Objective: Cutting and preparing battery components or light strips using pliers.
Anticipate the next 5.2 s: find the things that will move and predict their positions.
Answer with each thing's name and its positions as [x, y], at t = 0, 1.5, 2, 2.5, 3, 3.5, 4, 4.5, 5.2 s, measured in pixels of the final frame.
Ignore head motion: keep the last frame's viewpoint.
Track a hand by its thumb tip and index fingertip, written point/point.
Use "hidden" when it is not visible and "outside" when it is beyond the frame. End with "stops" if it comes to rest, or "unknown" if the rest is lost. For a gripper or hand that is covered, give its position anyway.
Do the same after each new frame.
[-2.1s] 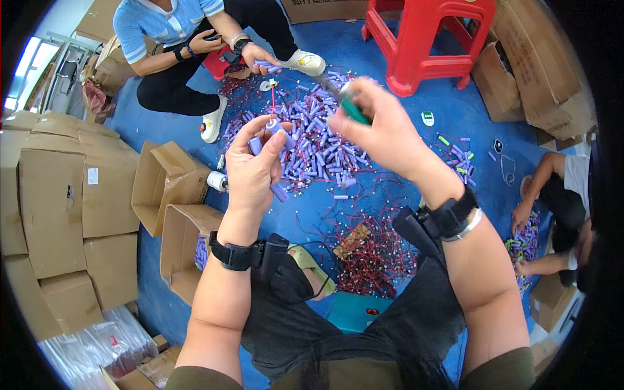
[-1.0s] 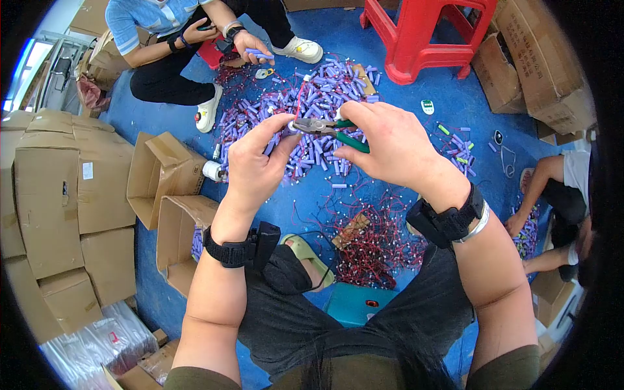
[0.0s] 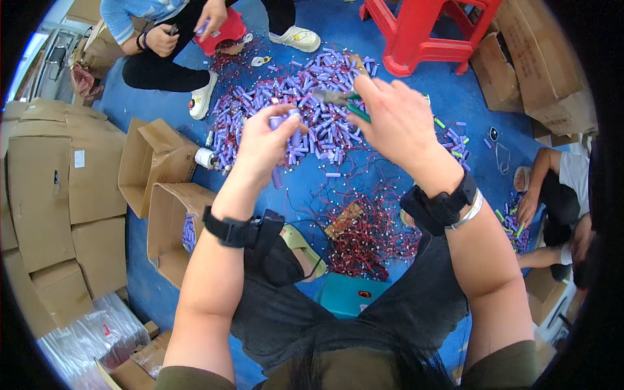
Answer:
green-handled cutting pliers: [345, 100] [333, 113] [337, 108] [345, 83] [336, 102] [309, 99] [351, 72] [363, 69] [371, 92]
bunch of purple batteries: [285, 125] [277, 132] [287, 122] [296, 119] [240, 123] [238, 130] [297, 139] [328, 156] [301, 158]
left hand: [299, 117]/[298, 113] [257, 97]/[274, 98] [300, 116]/[303, 103] [304, 109]/[307, 120] [222, 92]/[250, 87] [215, 101]/[252, 92] [319, 146]/[319, 121] [339, 150]/[340, 149] [306, 125]/[315, 118]
right hand: [363, 105]/[367, 92] [328, 144]/[338, 118] [336, 139]/[350, 105] [358, 100]/[369, 79] [333, 132]/[339, 102] [297, 123]/[307, 121] [323, 75]/[322, 82] [341, 68]/[338, 74] [351, 75]/[344, 84]

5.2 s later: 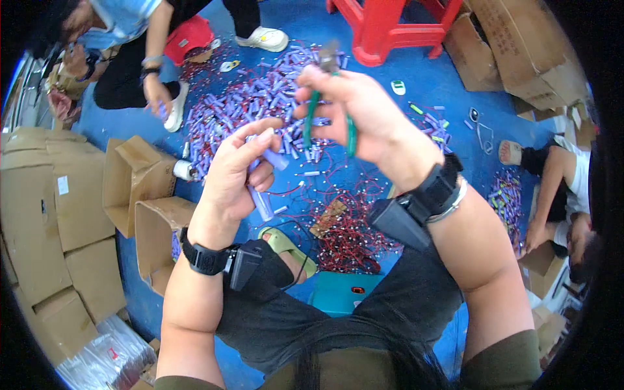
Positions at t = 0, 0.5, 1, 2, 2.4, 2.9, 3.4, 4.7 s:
green-handled cutting pliers: [331, 88] [347, 98] [258, 83] [313, 97] [290, 102] [294, 91] [313, 77] [366, 34]
bunch of purple batteries: [265, 166] [242, 151] [243, 152] [247, 154] [245, 148] [249, 135] [257, 148] [291, 162]
left hand: [265, 131]/[277, 123] [240, 117]/[244, 112] [247, 139]/[253, 131] [232, 151]/[240, 119] [218, 120]/[244, 103] [258, 117]/[257, 118] [228, 112]/[252, 114] [284, 137]/[311, 145]
right hand: [307, 73]/[302, 84] [327, 53]/[317, 79] [239, 89]/[254, 108] [289, 123]/[296, 128] [261, 129]/[271, 130] [268, 123]/[286, 106] [275, 106]/[282, 101] [322, 49]/[328, 46]

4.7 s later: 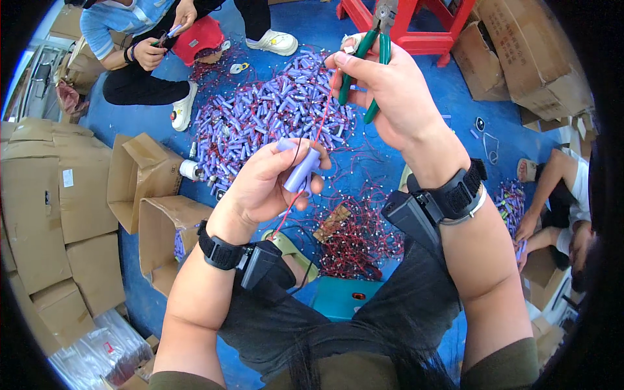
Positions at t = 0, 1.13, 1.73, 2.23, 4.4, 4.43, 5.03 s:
green-handled cutting pliers: [375, 43] [310, 117] [321, 106] [305, 129] [293, 138] [293, 138] [285, 147]
bunch of purple batteries: [298, 166] [256, 137] [241, 130] [243, 127] [245, 121] [245, 121] [249, 124]
left hand: [293, 141]/[319, 150] [271, 134]/[275, 118] [264, 134]/[265, 117] [241, 103]/[254, 103] [232, 103]/[249, 104] [233, 102]/[250, 105] [245, 105]/[259, 110]
right hand: [333, 56]/[339, 54] [328, 129]/[323, 98] [310, 138]/[321, 140] [322, 139]/[317, 109] [322, 129]/[312, 119] [323, 127]/[313, 117] [311, 133]/[303, 125]

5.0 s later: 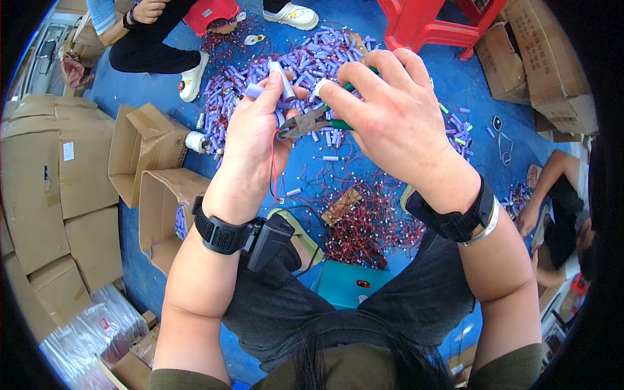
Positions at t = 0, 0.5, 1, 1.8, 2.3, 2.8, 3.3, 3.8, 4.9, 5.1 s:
green-handled cutting pliers: [316, 120] [338, 86] [349, 78] [398, 26] [356, 66] [350, 82] [336, 99] [332, 105] [374, 45] [395, 107]
bunch of purple batteries: [273, 92] [270, 88] [282, 94] [299, 116] [292, 104] [282, 93] [268, 88] [272, 91] [300, 111] [266, 112]
left hand: [271, 69]/[286, 77] [264, 76]/[280, 77] [302, 90]/[306, 89] [300, 95]/[314, 98] [282, 88]/[304, 85] [292, 89]/[302, 74] [263, 78]/[274, 65] [280, 81]/[283, 74] [327, 111]/[319, 126] [261, 96]/[276, 89]
right hand: [347, 107]/[340, 97] [346, 102]/[347, 80] [363, 97]/[366, 78] [410, 27]/[413, 23] [331, 95]/[330, 88] [332, 115]/[339, 99] [354, 117]/[352, 89] [363, 114]/[351, 83] [406, 51]/[395, 41] [412, 115]/[403, 99]

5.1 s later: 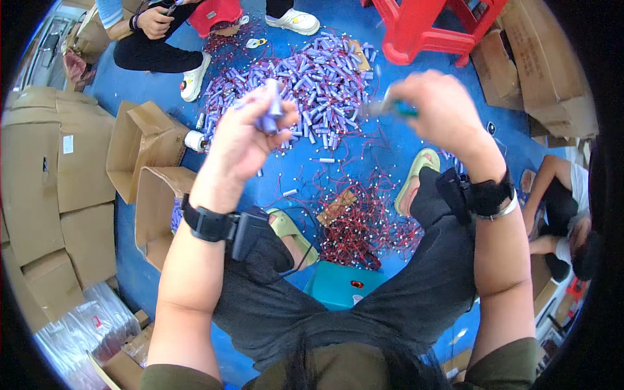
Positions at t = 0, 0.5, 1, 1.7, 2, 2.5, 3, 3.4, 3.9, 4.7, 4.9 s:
green-handled cutting pliers: [390, 107] [393, 152] [378, 122] [405, 127] [412, 126] [406, 135] [392, 135] [372, 89] [353, 121] [355, 126] [351, 141]
bunch of purple batteries: [269, 108] [172, 102] hidden hidden hidden hidden hidden hidden hidden hidden hidden
purple battery with wires: [327, 160] [327, 160] [327, 160] [328, 167] [323, 143] [314, 137] [301, 128] [282, 116] [292, 173] [285, 178] [284, 190]
purple battery with wires: [290, 193] [290, 193] [290, 193] [290, 193] [290, 193] [290, 193] [286, 179] [299, 108] [311, 137] [305, 144] [305, 155]
left hand: [265, 93]/[279, 87] [160, 92]/[173, 84] [123, 203]/[128, 202] [332, 169]/[331, 177] [315, 140]/[318, 141] [280, 195]/[280, 193] [280, 185]/[279, 181] [302, 118]/[306, 113] [320, 154]/[321, 129] [320, 166]/[313, 132] [308, 177]/[306, 136]
right hand: [407, 115]/[398, 100] [409, 172]/[405, 149] [392, 132]/[387, 114] [427, 132]/[420, 110] [434, 134]/[430, 112] [427, 145]/[416, 119] [414, 143]/[402, 118] [367, 124]/[374, 113] [373, 132]/[375, 101] [379, 132]/[382, 87] [374, 145]/[379, 98]

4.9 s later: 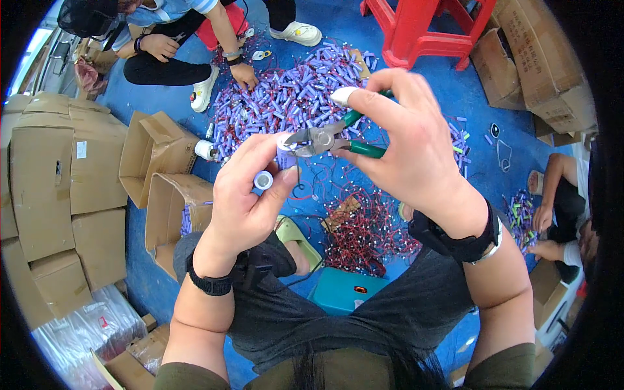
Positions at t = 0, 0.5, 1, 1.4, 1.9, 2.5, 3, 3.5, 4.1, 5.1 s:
green-handled cutting pliers: [330, 140] [355, 153] [365, 99] [339, 135] [334, 126] [375, 95] [389, 179] [410, 175] [376, 131] [369, 147]
purple battery with wires: [263, 181] [273, 208] [229, 155] [242, 151] [230, 157] [217, 164] hidden hidden hidden hidden
purple battery with wires: [286, 153] [303, 192] [255, 132] [268, 133] [278, 129] [257, 138] hidden hidden hidden hidden
purple battery with wires: [264, 178] [264, 178] [264, 178] [264, 178] [264, 178] [264, 178] [264, 178] [270, 173] [293, 122] [344, 156]
left hand: [293, 174]/[289, 138] [292, 190]/[300, 165] [247, 131]/[258, 127] [264, 125]/[270, 136] [257, 123]/[274, 114] [255, 135]/[263, 139] [142, 203]/[147, 200] [274, 176]/[268, 177] [299, 128]/[292, 123] [338, 160]/[327, 127]
right hand: [354, 144]/[351, 99] [346, 206]/[336, 194] [383, 101]/[379, 67] [380, 115]/[366, 93] [371, 120]/[359, 99] [391, 104]/[385, 85] [411, 190]/[404, 165] [422, 187]/[416, 157] [393, 141]/[387, 115] [394, 155]/[386, 128]

